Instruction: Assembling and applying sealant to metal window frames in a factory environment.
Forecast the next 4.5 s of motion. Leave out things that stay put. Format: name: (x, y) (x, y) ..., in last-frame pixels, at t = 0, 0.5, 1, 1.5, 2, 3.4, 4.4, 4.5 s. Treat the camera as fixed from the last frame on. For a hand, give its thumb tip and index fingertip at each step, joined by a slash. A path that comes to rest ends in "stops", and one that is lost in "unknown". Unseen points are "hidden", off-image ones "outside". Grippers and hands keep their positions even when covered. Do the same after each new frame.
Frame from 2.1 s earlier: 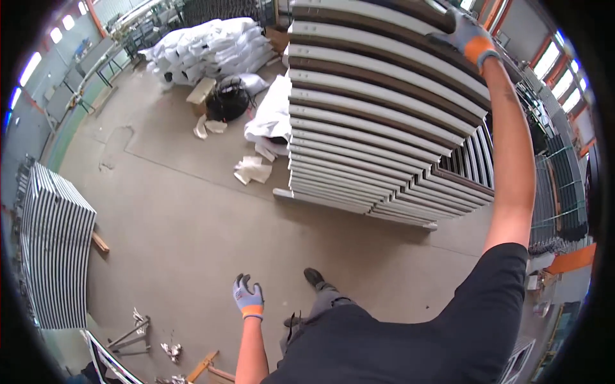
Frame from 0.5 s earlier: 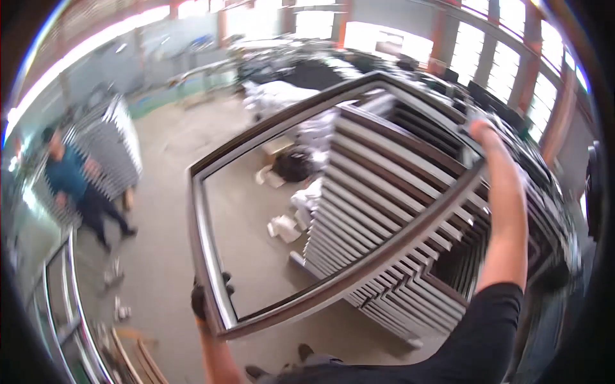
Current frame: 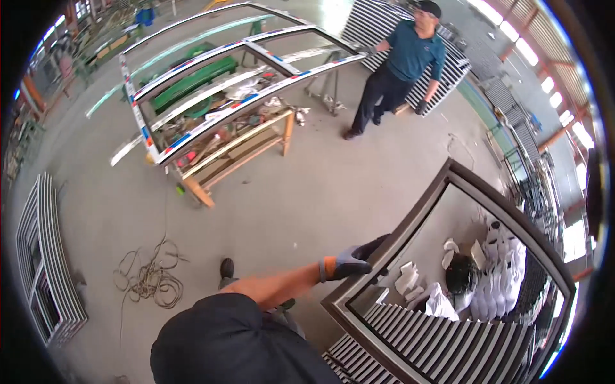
brown metal window sash frame: (456, 283) (293, 184) (199, 139) (182, 122) (184, 107) stops
red-handled caulking gun with white cartridge: hidden hidden hidden hidden (134, 148) (134, 148) (118, 140) (117, 140)
left hand: (375, 269)/(390, 237) (165, 191)/(166, 166) (110, 128)/(115, 111) (121, 86)/(129, 77) (150, 62)/(155, 56) (122, 140)/(123, 140) (118, 134)/(119, 138) (115, 134)/(116, 138)

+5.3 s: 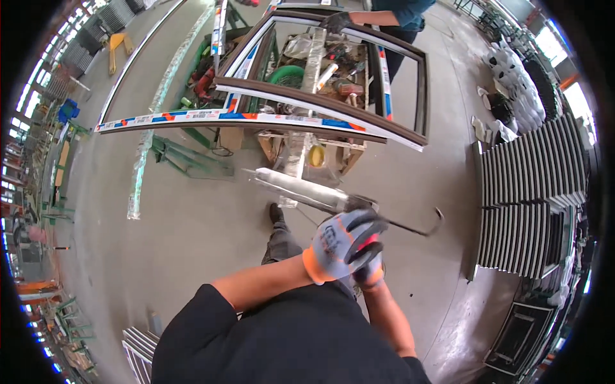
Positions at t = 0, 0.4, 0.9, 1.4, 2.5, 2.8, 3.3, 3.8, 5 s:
red-handled caulking gun with white cartridge: (322, 199) (440, 231) (463, 214) (494, 173) (477, 78) (472, 70) (469, 67) stops
left hand: (370, 245)/(377, 226) (396, 232)/(399, 221) (463, 181)/(455, 178) (490, 140)/(484, 141) (453, 58)/(452, 64) (447, 55)/(446, 59) (442, 52)/(443, 56) stops
right hand: (352, 251)/(350, 235) (437, 301)/(445, 272) (463, 266)/(465, 250) (507, 213)/(499, 203) (505, 91)/(496, 95) (500, 77)/(493, 84) (501, 74)/(495, 80) (501, 70)/(496, 75) (499, 65)/(496, 74)

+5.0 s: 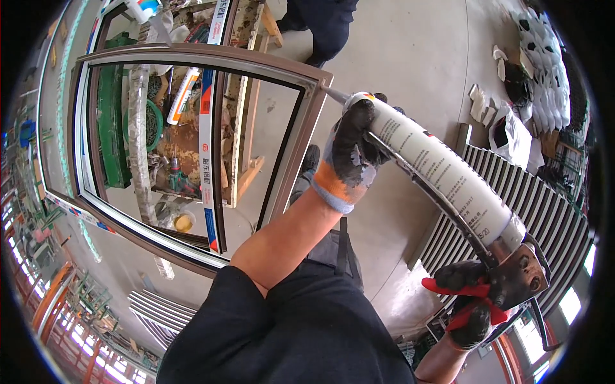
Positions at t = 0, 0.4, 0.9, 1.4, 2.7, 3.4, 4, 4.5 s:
red-handled caulking gun with white cartridge: (447, 178) (438, 195) (422, 222) (407, 243) (340, 319) (321, 338) (304, 349) (300, 351)
left hand: (361, 105)/(377, 99) (352, 123)/(375, 115) (342, 155)/(365, 143) (334, 180)/(353, 167) (285, 278)/(303, 264) (273, 309)/(290, 298) (268, 321)/(284, 311) (266, 319)/(282, 313)
right hand: (483, 310)/(482, 267) (472, 320)/(473, 285) (460, 337)/(466, 308) (436, 354)/(460, 317) outside/(384, 366) outside/(369, 375) outside/(337, 382) outside

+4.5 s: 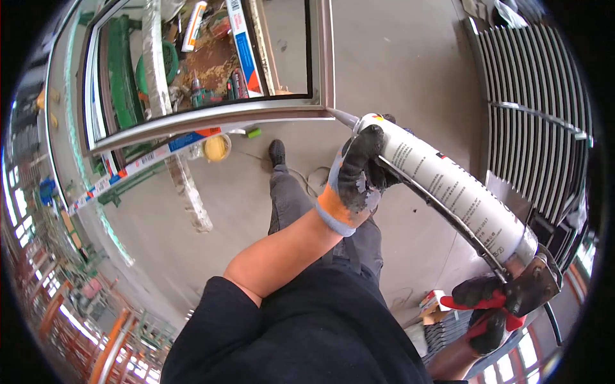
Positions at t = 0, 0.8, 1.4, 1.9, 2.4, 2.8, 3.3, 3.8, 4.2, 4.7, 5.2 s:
red-handled caulking gun with white cartridge: (456, 195) (335, 259) (328, 259) (328, 259) (317, 260) (298, 262) (297, 275) (298, 272) (238, 271) (174, 260) (152, 251)
left hand: (369, 129)/(391, 121) (330, 161)/(355, 166) (326, 164)/(353, 170) (325, 162)/(353, 167) (310, 157)/(341, 165) (285, 156)/(320, 165) (284, 152)/(309, 165) (291, 147)/(311, 162) (249, 152)/(269, 169) (194, 157)/(211, 170) (162, 161)/(177, 167)
right hand: (499, 319)/(507, 290) (284, 358)/(292, 334) (273, 355)/(283, 333) (275, 350)/(281, 330) (257, 359)/(264, 338) (249, 355)/(259, 332) (253, 354)/(262, 330) (263, 351)/(276, 333) (203, 341)/(219, 326) (148, 314)/(162, 305) (137, 309)/(146, 298)

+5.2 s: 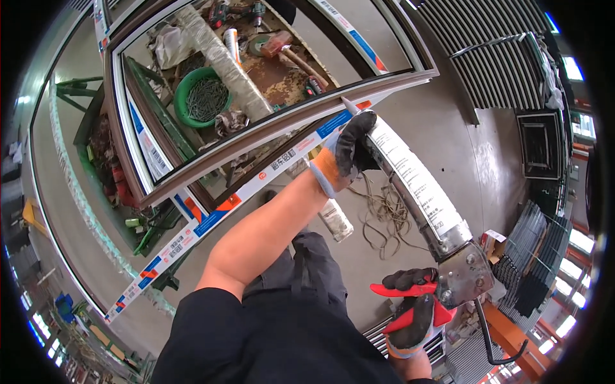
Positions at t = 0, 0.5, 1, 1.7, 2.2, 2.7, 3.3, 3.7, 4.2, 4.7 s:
red-handled caulking gun with white cartridge: (421, 190) (366, 221) (334, 240) (363, 231) (373, 227) (389, 264) (407, 273) (407, 243) (379, 247) (340, 255)
stained wiping rag: (231, 123) (231, 123) (231, 123) (231, 123) (231, 123) (231, 123) (231, 123) (235, 121) (244, 170) (266, 204)
left hand: (368, 115)/(378, 122) (327, 137)/(345, 140) (304, 142)/(322, 149) (325, 145)/(341, 149) (334, 143)/(351, 149) (273, 207)/(274, 192) (250, 157)/(239, 157) (227, 129)/(218, 127) (205, 168)/(207, 162) (240, 185)/(259, 183)
right hand: (423, 297)/(413, 280) (357, 333)/(354, 311) (306, 345)/(326, 313) (345, 341)/(365, 303) (357, 347)/(372, 302) (378, 369)/(387, 330) (426, 352)/(418, 334) (443, 312)/(431, 295) (415, 311)/(413, 292) (378, 309)/(386, 280)

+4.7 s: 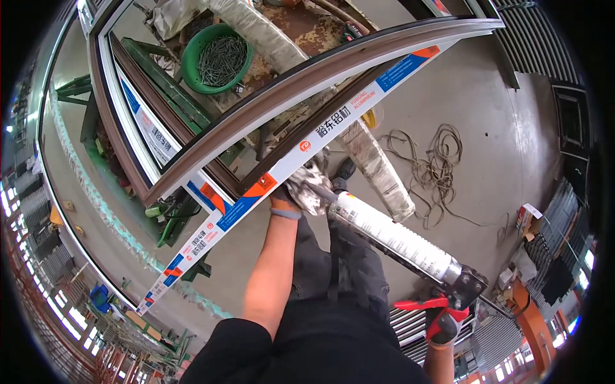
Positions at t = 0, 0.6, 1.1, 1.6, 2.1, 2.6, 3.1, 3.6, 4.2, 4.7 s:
red-handled caulking gun with white cartridge: (402, 245) (398, 249) (417, 229) (417, 236) (439, 227) (442, 219) (452, 259) (460, 240) (490, 194) (508, 183)
stained wiping rag: (309, 184) (333, 177) (322, 182) (322, 198) (330, 178) (288, 120) stops
left hand: (271, 157)/(295, 152) (325, 169)/(325, 167) (291, 157)/(301, 157) (320, 158)/(332, 164) (299, 145)/(308, 137) (274, 175)/(271, 167) (431, 188)/(432, 171) (444, 174)/(442, 150) (448, 98)/(442, 94) (454, 86)/(449, 89)
right hand: (444, 317)/(452, 275) (425, 324)/(450, 283) (456, 309)/(458, 271) (461, 304)/(471, 264) (474, 306)/(473, 276) (475, 304)/(472, 273) (474, 326)/(473, 295) (471, 319)/(467, 292) (487, 327)/(483, 292) (502, 341)/(502, 295)

